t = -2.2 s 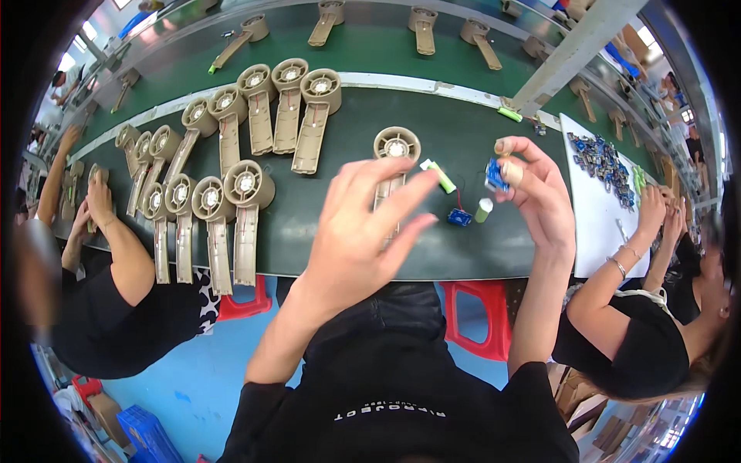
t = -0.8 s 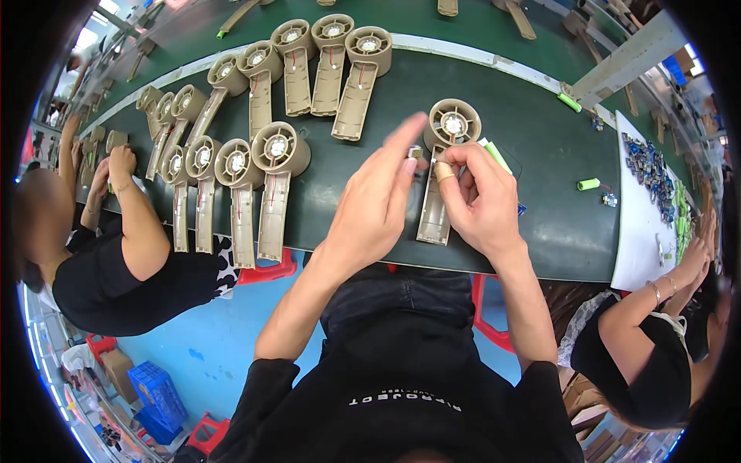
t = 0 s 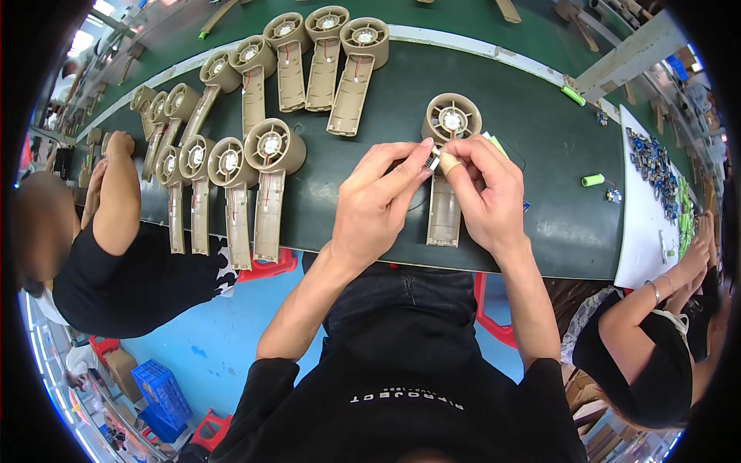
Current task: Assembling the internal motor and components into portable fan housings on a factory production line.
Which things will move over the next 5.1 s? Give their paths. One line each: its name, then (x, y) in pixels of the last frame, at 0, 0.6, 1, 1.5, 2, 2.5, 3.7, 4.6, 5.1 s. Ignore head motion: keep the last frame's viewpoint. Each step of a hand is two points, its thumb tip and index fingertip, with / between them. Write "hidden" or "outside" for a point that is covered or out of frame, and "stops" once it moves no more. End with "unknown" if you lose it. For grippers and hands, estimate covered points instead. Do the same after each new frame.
beige fan housing: (448, 156) (442, 158) (443, 155) outside (208, 8) stops
beige fan housing: hidden hidden hidden hidden outside outside (445, 138) (443, 150) (444, 149)
blue circuit board with green battery: (433, 159) (433, 164) (440, 165) outside outside outside hidden hidden hidden
blue circuit board with green battery: (602, 118) (602, 118) (602, 118) (602, 118) (602, 118) (597, 111) (422, 160) (424, 146) (426, 149)
left hand: (420, 173)/(432, 142) (424, 177)/(435, 145) (439, 190)/(434, 140) outside outside/(245, 15) outside/(216, 2) (430, 176)/(420, 164) (413, 158)/(421, 133) (415, 165)/(427, 134)
right hand: (448, 161)/(448, 155) (452, 161)/(451, 153) (467, 154)/(467, 133) (493, 156)/(500, 133) (500, 158)/(507, 135) (597, 116)/(604, 119) (472, 152)/(468, 131) (444, 158)/(443, 150) (446, 156)/(446, 147)

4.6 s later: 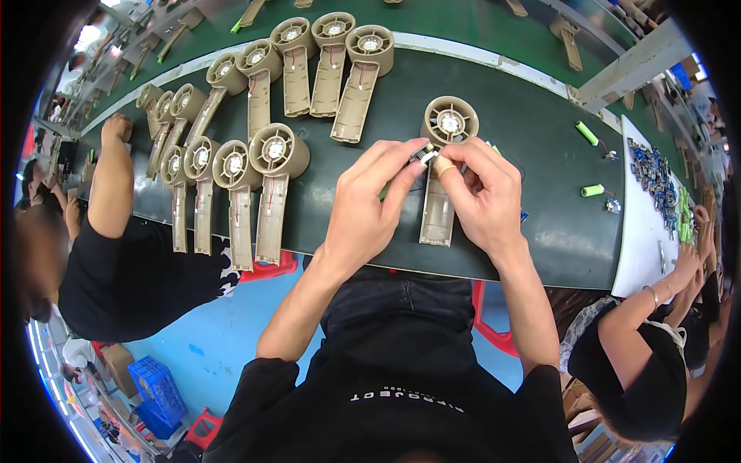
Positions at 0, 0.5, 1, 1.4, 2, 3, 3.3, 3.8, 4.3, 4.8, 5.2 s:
beige fan housing: (443, 160) (445, 159) (439, 164) (444, 149) outside outside stops
beige fan housing: hidden hidden hidden outside outside (442, 125) (456, 151) (457, 152) (453, 153) (459, 160) (460, 160)
blue circuit board with green battery: (426, 155) (428, 158) (431, 164) (428, 160) outside outside outside outside outside hidden hidden
blue circuit board with green battery: (523, 215) (523, 215) (523, 215) hidden hidden (516, 215) (542, 227) (417, 172) (424, 160) (435, 152) (413, 161)
left hand: (415, 166)/(423, 142) (417, 173)/(429, 143) (419, 177)/(435, 148) (432, 175)/(423, 132) outside (410, 179)/(401, 180) (446, 220)/(444, 188) (422, 183)/(430, 164) (437, 160)/(434, 156) (427, 163)/(430, 134) (433, 160)/(430, 159)
right hand: (445, 166)/(444, 158) (447, 164)/(447, 156) (451, 164)/(448, 155) (480, 155)/(482, 130) (467, 171)/(470, 143) (518, 227)/(528, 199) (542, 229)/(544, 192) (485, 172)/(476, 158) (458, 166)/(450, 153) (457, 163)/(456, 159) (455, 168)/(455, 159)

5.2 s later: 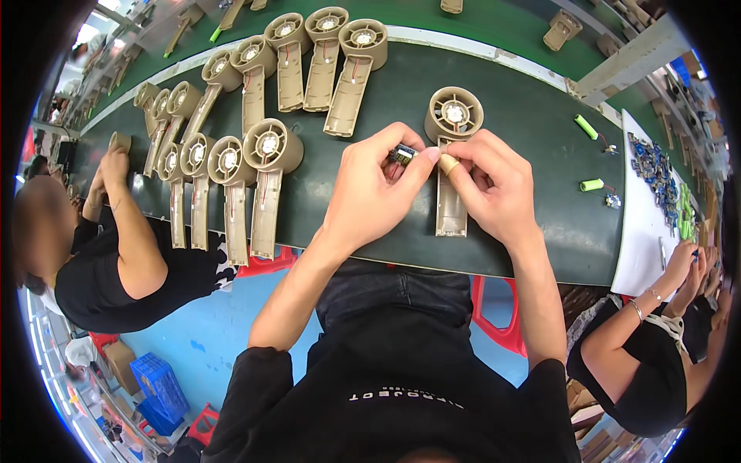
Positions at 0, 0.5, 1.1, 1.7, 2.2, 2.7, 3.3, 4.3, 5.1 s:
beige fan housing: (453, 153) (452, 152) (452, 156) (452, 158) (449, 159) (446, 150) outside (212, 6) (212, 6)
beige fan housing: hidden hidden hidden hidden hidden hidden (198, 4) outside (457, 156)
blue circuit board with green battery: (403, 154) (409, 151) (421, 151) (433, 155) (435, 155) (431, 155) outside hidden hidden
left hand: (426, 154)/(423, 153) (430, 157)/(429, 152) (420, 164)/(428, 140) (429, 170)/(431, 137) (428, 172)/(434, 141) (431, 173)/(437, 142) outside outside (443, 241)/(445, 199)
right hand: (448, 161)/(449, 152) (448, 161)/(441, 154) (445, 161)/(445, 158) (448, 160)/(449, 150) (454, 157)/(451, 147) (453, 156)/(449, 145) (487, 150)/(495, 117) (469, 159)/(471, 134) (628, 148)/(630, 140)

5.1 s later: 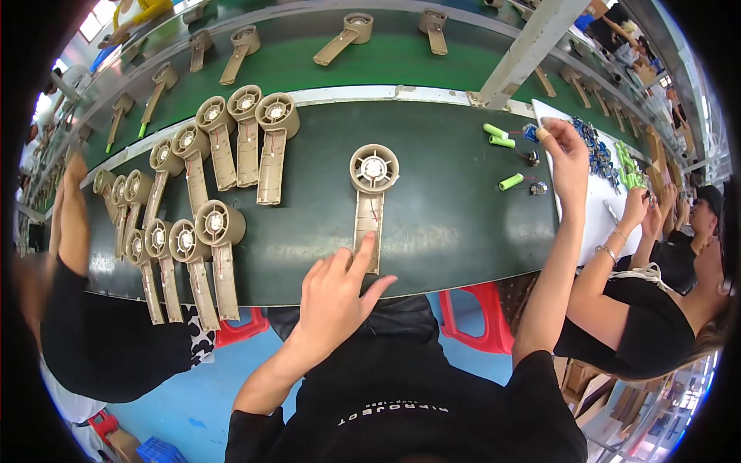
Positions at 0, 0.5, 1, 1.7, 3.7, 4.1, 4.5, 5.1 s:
beige fan housing: (372, 197) (358, 198) (358, 198) (364, 201) (357, 205) (275, 154) (184, 72) (165, 85)
beige fan housing: (199, 49) (199, 49) (199, 49) (199, 49) (199, 49) (199, 49) (199, 49) (127, 88)
blue circuit board with green battery: (530, 133) (413, 218) (309, 231) (339, 205) (352, 205) (256, 168) (175, 75) (153, 92)
left hand: (379, 272)/(370, 236) (382, 227)/(404, 190) (349, 214)/(348, 202) (355, 211)/(351, 191) (364, 218)/(361, 191) (298, 171)/(283, 135) (185, 80)/(183, 71) (137, 101)/(140, 110)
right hand: (540, 134)/(541, 126) (441, 180)/(414, 147) (401, 181)/(389, 171) (375, 203)/(372, 198) (383, 197)/(377, 191) (423, 186)/(429, 157) (407, 195)/(407, 170) (411, 199)/(416, 183)

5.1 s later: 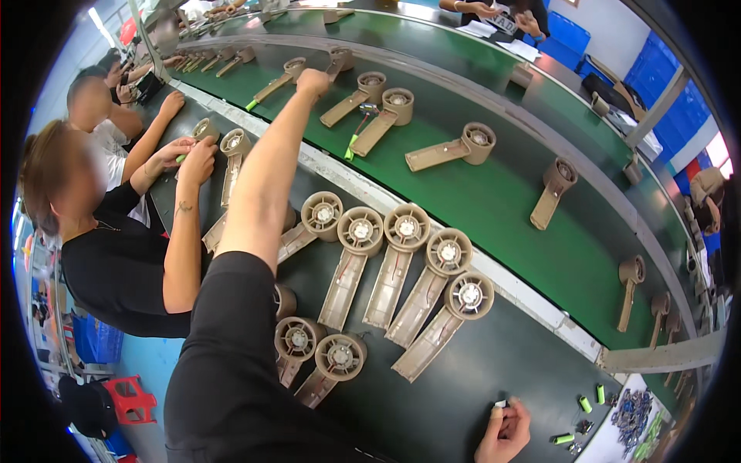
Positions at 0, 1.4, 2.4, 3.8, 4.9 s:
beige fan housing: (336, 64) (489, 457) (488, 419) (483, 429) (476, 426)
blue circuit board with green battery: (584, 426) outside (453, 407) (472, 412) (467, 405)
left hand: (336, 79)/(333, 88) outside (465, 412)/(458, 407) (457, 413)/(477, 406) (459, 420)/(472, 395)
right hand: (499, 410)/(513, 400) outside/(556, 456) (485, 417)/(487, 406) (483, 412)/(488, 410) (492, 412)/(500, 404)

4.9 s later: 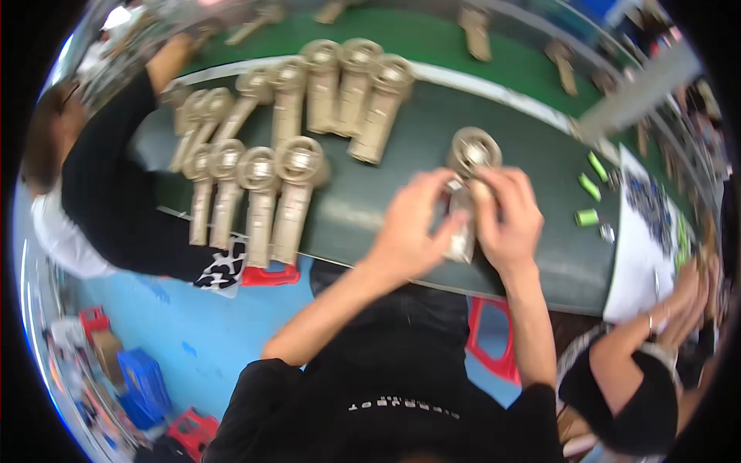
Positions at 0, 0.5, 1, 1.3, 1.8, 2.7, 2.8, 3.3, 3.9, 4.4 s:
beige fan housing: (469, 185) (298, 7) (255, 12) (255, 12) (255, 12) (255, 12) (255, 12) (255, 12) hidden hidden
pair of beige fan housings: hidden hidden hidden (204, 36) (220, 29) (249, 18) (281, 19) (537, 218) (453, 431) hidden
blue circuit board with green battery: (454, 185) (288, 7) (264, 26) (264, 26) (264, 26) hidden hidden hidden hidden hidden
left hand: (459, 215)/(455, 176) (300, 19)/(291, 5) (241, 24)/(238, 23) (197, 51)/(197, 54) (218, 31)/(213, 38) (240, 31)/(240, 43) (262, 46)/(261, 59) (451, 248)/(449, 226) (281, 10)/(277, 7) (352, 7)/outside
right hand: (487, 189)/(488, 174) (511, 191)/(523, 165) (511, 195)/(519, 181) (515, 210)/(524, 199) (517, 213)/(524, 205) (499, 180)/(500, 172) (493, 169)/(482, 165) (520, 217)/(508, 200) (438, 440)/(438, 435) (387, 431)/(386, 428)

